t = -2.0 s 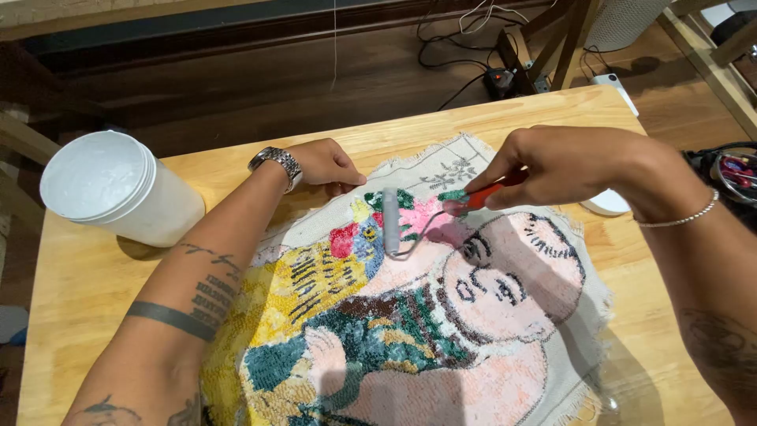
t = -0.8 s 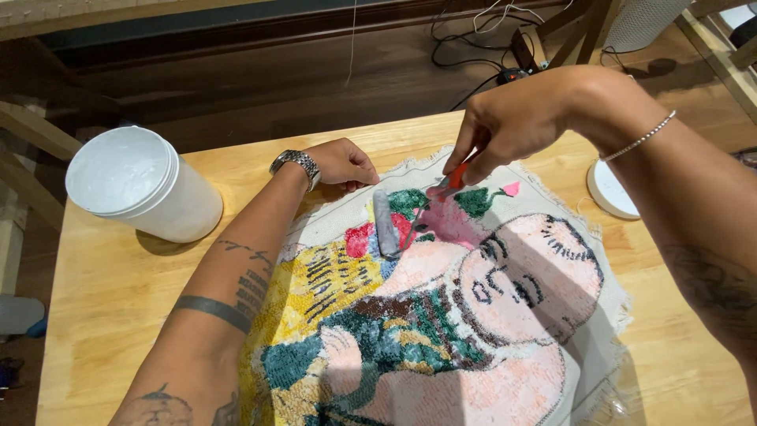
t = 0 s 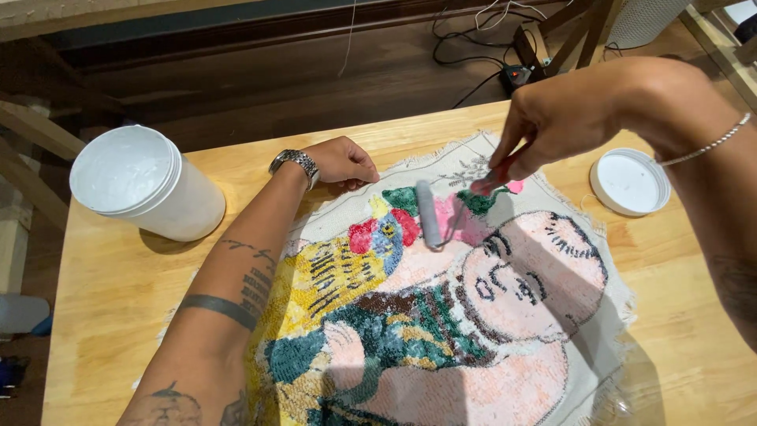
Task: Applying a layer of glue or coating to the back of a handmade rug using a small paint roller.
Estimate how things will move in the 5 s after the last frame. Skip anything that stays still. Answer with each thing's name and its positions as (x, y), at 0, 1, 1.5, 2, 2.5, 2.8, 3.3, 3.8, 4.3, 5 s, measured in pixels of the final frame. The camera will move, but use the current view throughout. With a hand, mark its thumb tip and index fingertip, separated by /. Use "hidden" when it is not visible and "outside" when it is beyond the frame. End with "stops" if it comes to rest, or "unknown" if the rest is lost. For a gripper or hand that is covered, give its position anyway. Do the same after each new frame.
small paint roller with red handle: (465, 198) (459, 196) (428, 209) (464, 191) (449, 202) (441, 208) (488, 194) (497, 201) (482, 284) (479, 289)
right hand: (511, 181)/(486, 180) (495, 166)/(489, 165) (467, 176)/(460, 177) (499, 155)/(501, 153) (493, 164)/(495, 165) (477, 177)/(483, 176) (535, 155)/(540, 154) (551, 178)/(554, 169) (533, 265)/(519, 260) (525, 258)/(515, 254)

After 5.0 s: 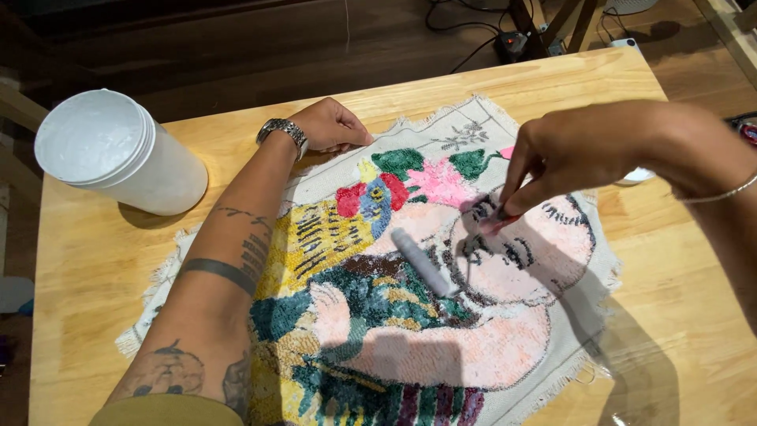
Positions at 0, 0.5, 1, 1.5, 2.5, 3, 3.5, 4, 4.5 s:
small paint roller with red handle: (466, 248) (468, 234) (480, 217) (481, 214) (526, 223) (466, 264) (463, 260) (511, 269) (484, 221)
right hand: (510, 215)/(501, 213) (497, 194)/(498, 182) (503, 176)/(510, 160) (499, 177)/(502, 161) (603, 228)/(591, 215) (527, 313)/(499, 268) (523, 304)/(488, 262) (578, 315)/(559, 279) (523, 269)/(503, 239)

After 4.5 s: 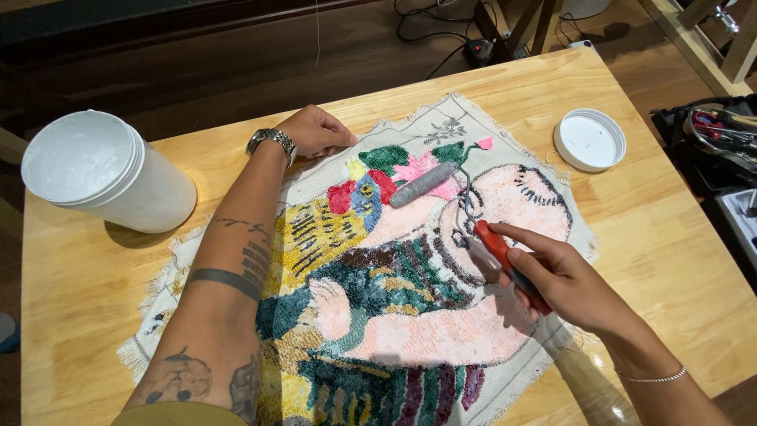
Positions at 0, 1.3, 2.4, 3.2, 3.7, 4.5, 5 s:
small paint roller with red handle: (471, 213) (472, 199) (475, 203) (471, 193) (481, 194) (495, 197) (477, 202)
right hand: (510, 254)/(490, 229) (512, 255)/(488, 212) (509, 246)/(498, 219) (507, 227)/(496, 208) (525, 231)/(509, 209) (529, 235)/(519, 208) (511, 239)/(497, 209)

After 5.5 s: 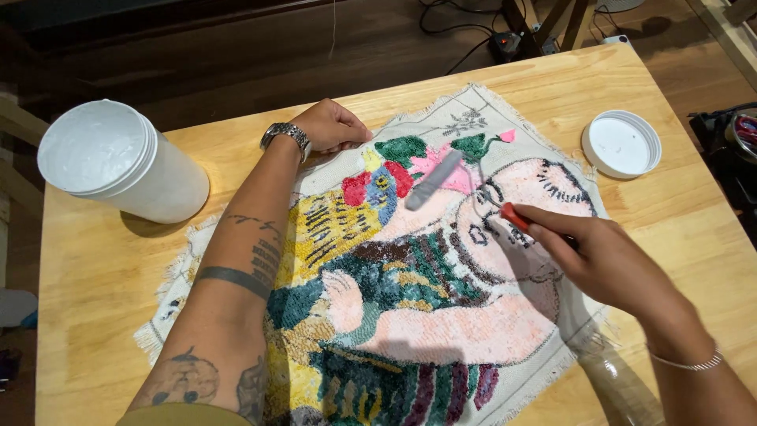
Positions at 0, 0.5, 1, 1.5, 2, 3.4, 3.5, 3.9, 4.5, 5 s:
small paint roller with red handle: (486, 196) (433, 223) (463, 188) (454, 185) (433, 205) (349, 298) (352, 298) (397, 246) (435, 245) (432, 254)
white plastic glue jar: (123, 163) (123, 163) (123, 163) (136, 175) (223, 179) (309, 234) (296, 229) (289, 220) (184, 200) (203, 197)
left hand: (370, 138)/(365, 144) (366, 133)/(362, 139) (92, 160)/(77, 163) (181, 202)/(103, 165) (257, 228)/(152, 155) (339, 271)/(242, 236) (332, 267)/(227, 234) (330, 262)/(221, 225) (247, 234)/(112, 216) (262, 231)/(130, 211)
right hand: (527, 233)/(513, 211) (490, 249)/(469, 229) (510, 233)/(490, 203) (501, 237)/(490, 205) (482, 288)/(479, 239) (428, 371)/(407, 308) (436, 374)/(415, 311) (469, 329)/(447, 276) (502, 302)/(480, 270) (489, 313)/(470, 278)

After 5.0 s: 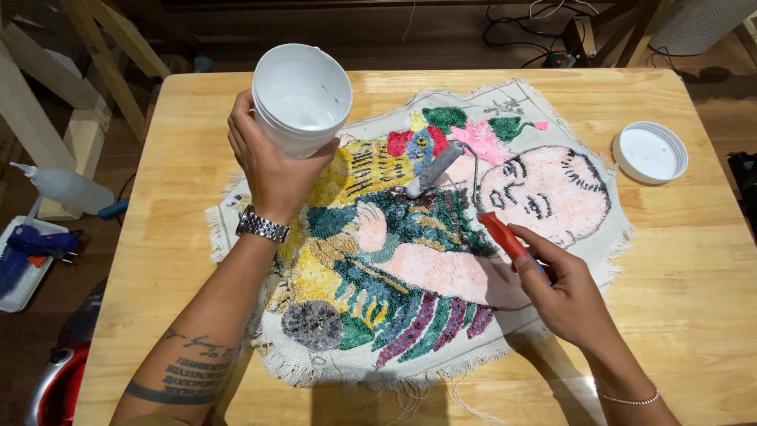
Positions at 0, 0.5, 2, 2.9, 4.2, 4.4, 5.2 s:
small paint roller with red handle: (475, 200) (488, 205) (467, 222) (476, 225) (392, 222) (387, 223) (326, 211)
white plastic glue jar: (300, 101) (303, 100) (287, 97) (288, 97) (179, 117) (175, 120) (158, 140)
left hand: (337, 142)/(252, 89) (340, 143)/(255, 87) (327, 140)/(241, 88) (328, 141)/(241, 90) (236, 139)/(137, 120) (233, 142)/(130, 122) (212, 153)/(120, 142)
right hand: (516, 261)/(506, 231) (528, 269)/(521, 238) (508, 291)/(504, 248) (516, 295)/(516, 254) (446, 262)/(427, 240) (446, 263)/(425, 242) (374, 248)/(359, 226)

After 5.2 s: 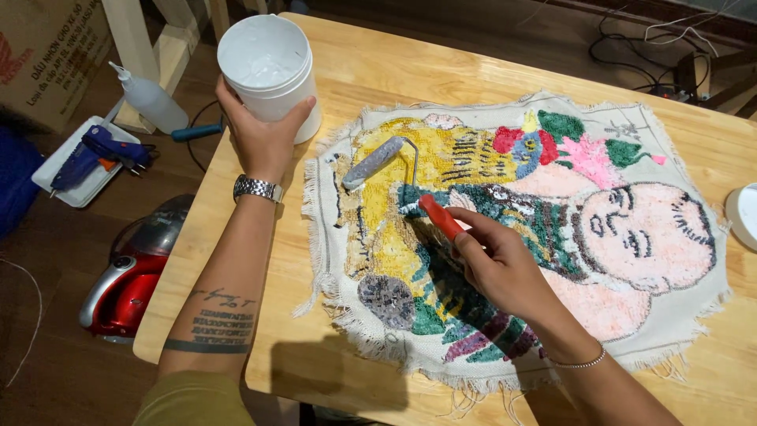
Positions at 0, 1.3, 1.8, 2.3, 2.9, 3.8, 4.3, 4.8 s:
small paint roller with red handle: (415, 188) (404, 230) (407, 229) (419, 225) (435, 229) (459, 264) (440, 256) (469, 265)
left hand: (311, 102)/(229, 69) (319, 209)/(320, 217) (320, 208)/(320, 215) (319, 206)/(320, 215) (318, 204)/(318, 211) (316, 198)/(318, 202) stops
right hand: (457, 238)/(443, 212) (460, 281)/(440, 256) (461, 284)/(446, 254) (471, 282)/(455, 255) (495, 281)/(477, 253) (529, 318)/(508, 291) (510, 313)/(487, 285) (542, 314)/(519, 286)

